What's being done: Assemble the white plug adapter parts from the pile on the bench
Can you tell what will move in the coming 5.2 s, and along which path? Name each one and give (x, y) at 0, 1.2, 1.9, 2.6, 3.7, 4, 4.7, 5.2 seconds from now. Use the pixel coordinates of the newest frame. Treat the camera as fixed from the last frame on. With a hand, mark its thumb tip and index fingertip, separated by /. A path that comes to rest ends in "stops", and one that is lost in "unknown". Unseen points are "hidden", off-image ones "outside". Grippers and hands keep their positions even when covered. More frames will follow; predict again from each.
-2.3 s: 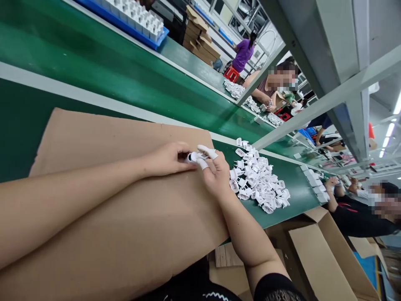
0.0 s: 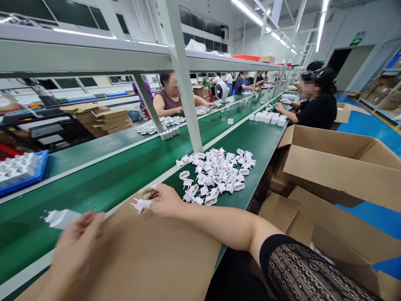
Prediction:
white two-pin plug cap: (140, 205) (129, 219) (134, 220) (136, 221) stops
left hand: (108, 210)/(105, 209) (133, 225)/(140, 224) (136, 227)/(142, 228) (137, 227)/(144, 230) (138, 228)/(145, 228) (137, 227)/(145, 228) (136, 229)/(138, 238) (136, 228)/(139, 237)
right hand: (141, 210)/(139, 197) (135, 222)/(135, 210) (131, 229)/(134, 217) (134, 229)/(135, 217) (131, 231)/(135, 218) (131, 230)/(134, 219) (135, 230)/(137, 218) (141, 227)/(139, 217)

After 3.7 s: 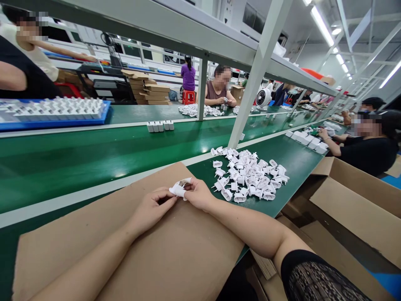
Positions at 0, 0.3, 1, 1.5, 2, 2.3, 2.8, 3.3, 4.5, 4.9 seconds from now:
white two-pin plug cap: (176, 190) (176, 190) (176, 191) (176, 191) (176, 191) (176, 191) (175, 192) (171, 195) (183, 177) (168, 195)
white adapter housing: (242, 136) (242, 136) (242, 136) (242, 136) (242, 136) (242, 136) (242, 136) (242, 136) (177, 194) (149, 207)
left hand: (180, 196)/(181, 199) (180, 195)/(181, 199) (178, 197)/(174, 205) (178, 196)/(175, 204) (178, 197)/(175, 204) (177, 199)/(174, 205) (175, 200)/(173, 205) (163, 164)/(158, 174) (183, 198)/(181, 186) (179, 197)/(176, 195)
right hand: (171, 196)/(173, 187) (172, 196)/(173, 187) (173, 196)/(174, 187) (176, 196)/(175, 187) (177, 196)/(175, 187) (177, 197)/(175, 187) (174, 197)/(174, 188) (172, 200)/(170, 194) (180, 176)/(179, 171) (179, 192)/(164, 190)

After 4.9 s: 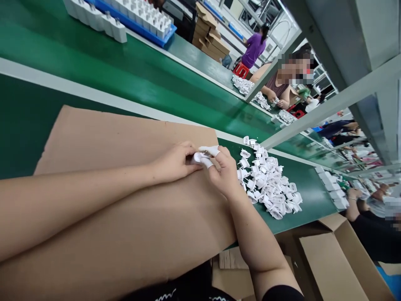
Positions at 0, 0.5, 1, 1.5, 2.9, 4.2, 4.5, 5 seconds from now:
white two-pin plug cap: (199, 156) (198, 157) (198, 156) (198, 129) hidden hidden hidden hidden
white adapter housing: (191, 159) (192, 159) (192, 160) (204, 138) (179, 104) hidden hidden hidden
left hand: (205, 165)/(201, 160) (204, 165)/(200, 161) (204, 166)/(198, 161) (204, 143)/(200, 136) (217, 159)/(208, 152) (216, 158)/(207, 153) (213, 157)/(206, 152) (212, 154)/(205, 149)
right hand: (209, 160)/(198, 149) (212, 162)/(196, 149) (211, 161)/(201, 156) (231, 154)/(237, 146) (212, 150)/(215, 144) (209, 151)/(215, 147) stops

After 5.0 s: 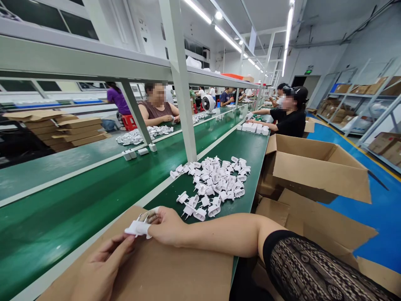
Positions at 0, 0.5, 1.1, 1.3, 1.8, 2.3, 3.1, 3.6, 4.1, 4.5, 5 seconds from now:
white two-pin plug cap: (136, 228) (136, 229) (136, 234) (137, 228) (139, 222) (138, 227) (134, 229) (124, 239) (137, 232) (137, 227) (139, 228)
left hand: (136, 235)/(133, 233) (131, 234)/(130, 235) (132, 232)/(129, 231) (135, 231)/(133, 233) (136, 234)/(137, 231) (142, 233)/(141, 233) (133, 231)/(132, 232) (120, 232)/(121, 247) (136, 236)/(130, 238) stops
right hand: (135, 236)/(139, 222) (132, 238)/(138, 224) (123, 242)/(135, 230) (125, 239)/(137, 217) (129, 229)/(143, 211) (132, 228)/(145, 210) (127, 230)/(140, 213) (125, 244)/(130, 232) (128, 236)/(141, 216) (129, 235)/(141, 211) (128, 241)/(136, 221)

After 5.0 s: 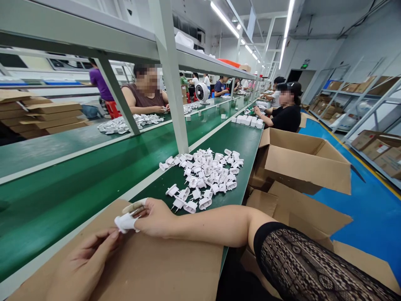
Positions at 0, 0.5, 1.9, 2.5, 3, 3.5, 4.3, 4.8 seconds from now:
white two-pin plug cap: (124, 222) (123, 222) (123, 225) (124, 224) (125, 224) (137, 196) (125, 217) (125, 222)
right hand: (111, 236)/(121, 215) (109, 236)/(120, 214) (107, 239)/(118, 218) (107, 237)/(118, 217) (108, 237)/(119, 218) (123, 203)/(135, 191) (115, 220)/(124, 205) (109, 230)/(121, 213)

